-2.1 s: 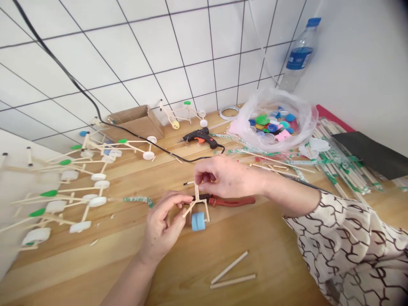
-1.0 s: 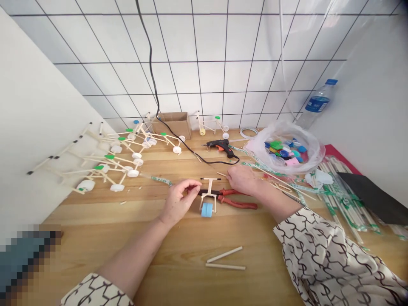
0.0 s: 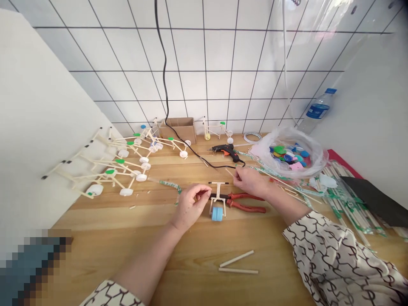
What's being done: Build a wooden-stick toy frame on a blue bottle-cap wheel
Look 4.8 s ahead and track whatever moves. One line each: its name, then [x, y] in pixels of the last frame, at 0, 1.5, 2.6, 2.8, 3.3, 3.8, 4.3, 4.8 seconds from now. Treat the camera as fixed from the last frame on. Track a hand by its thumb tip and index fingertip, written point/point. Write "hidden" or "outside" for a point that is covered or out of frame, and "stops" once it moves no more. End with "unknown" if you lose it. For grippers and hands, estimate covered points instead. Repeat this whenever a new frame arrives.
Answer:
black and orange hot glue gun: [226, 150] [225, 149] [235, 154] [235, 158] [233, 164] [237, 167] stops
short wooden stick: [230, 173] [205, 178] [210, 188] stops
left hand: [209, 191]/[211, 193] [210, 178]/[209, 180] [214, 186]/[216, 187] stops
right hand: [238, 179]/[237, 180] [228, 158]/[232, 155] [240, 166]/[240, 163] [242, 170]/[240, 168] [242, 177]/[236, 173] [245, 179]/[240, 177] [247, 179]/[242, 178] [246, 181]/[244, 180]

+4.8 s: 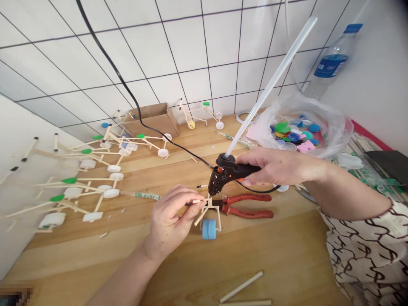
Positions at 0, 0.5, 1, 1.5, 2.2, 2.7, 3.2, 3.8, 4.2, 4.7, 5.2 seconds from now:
black and orange hot glue gun: [228, 172] [228, 172] [228, 172] [227, 171] [226, 170] [227, 170] [234, 182] [242, 203] [239, 215] [240, 219] [243, 208]
short wooden stick: [198, 201] [198, 201] [198, 200] [198, 202] [198, 202] [199, 202] [198, 197] [202, 194] stops
left hand: [200, 200]/[205, 203] [201, 200]/[205, 203] [201, 201]/[203, 203] [200, 202]/[204, 203] [201, 202]/[205, 204] [202, 202]/[205, 205] [204, 196]/[203, 202] [206, 195]/[204, 201] [209, 195]/[206, 200] stops
right hand: [244, 184]/[240, 183] [244, 185]/[242, 184] [242, 186]/[239, 185] [242, 184]/[235, 180] [240, 185]/[235, 181] [239, 184]/[236, 181] [244, 192]/[234, 189] [262, 215]/[239, 200] [259, 222]/[239, 208] [260, 227]/[243, 213] [262, 221]/[245, 206]

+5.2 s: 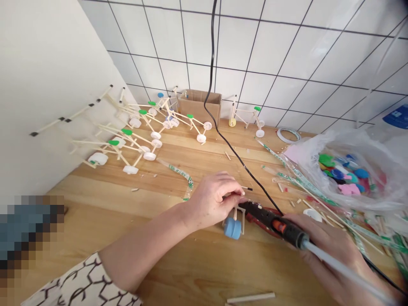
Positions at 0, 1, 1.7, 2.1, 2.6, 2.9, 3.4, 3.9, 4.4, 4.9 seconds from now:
black and orange hot glue gun: [275, 224] [273, 184] [276, 184] [272, 183] [277, 185] [274, 184] [275, 184] [263, 167] [247, 168] [247, 166]
short wooden stick: [242, 193] [238, 201] stops
left hand: [248, 197]/[243, 201] [242, 200]/[245, 205] stops
right hand: [296, 245]/[281, 222] [284, 194]/[270, 192] [285, 194]/[277, 198] [281, 192]/[276, 198] [287, 196]/[279, 199] [281, 195]/[282, 202] [285, 195]/[277, 199] [269, 174]/[280, 183] [252, 171]/[263, 175] [251, 170]/[265, 176]

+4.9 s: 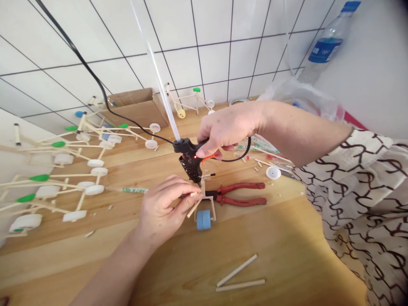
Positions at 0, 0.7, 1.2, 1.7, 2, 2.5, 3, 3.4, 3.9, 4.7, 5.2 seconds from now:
black and orange hot glue gun: [191, 156] [211, 148] [212, 117] [205, 124] [202, 127] [205, 130] stops
short wooden stick: [195, 195] [195, 194] [195, 194] [194, 194] [194, 193] [195, 192] [189, 193] [183, 193] [192, 213] [195, 218] [195, 217]
left hand: [201, 192]/[202, 195] [200, 192]/[201, 197] [199, 191]/[201, 197] [199, 190]/[201, 197] [199, 191]/[201, 197] [200, 191]/[201, 196] [197, 191]/[194, 200] [186, 196]/[188, 194] [191, 217]/[192, 209] [195, 217]/[196, 218] [196, 216]/[197, 219]
right hand: [196, 159]/[214, 158] [216, 151]/[230, 155] [218, 122]/[220, 132] unknown

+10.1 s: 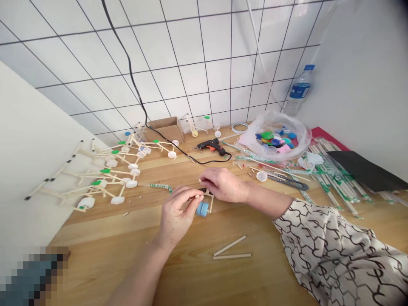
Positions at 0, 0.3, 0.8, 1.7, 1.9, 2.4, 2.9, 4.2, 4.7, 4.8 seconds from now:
left hand: [201, 196]/[203, 197] [201, 197]/[204, 197] [198, 198]/[200, 200] [199, 199]/[200, 197] [199, 199]/[198, 196] [198, 199]/[200, 200] [197, 199]/[201, 201] [198, 201]/[197, 196] [186, 189]/[191, 193] [189, 190]/[192, 195]

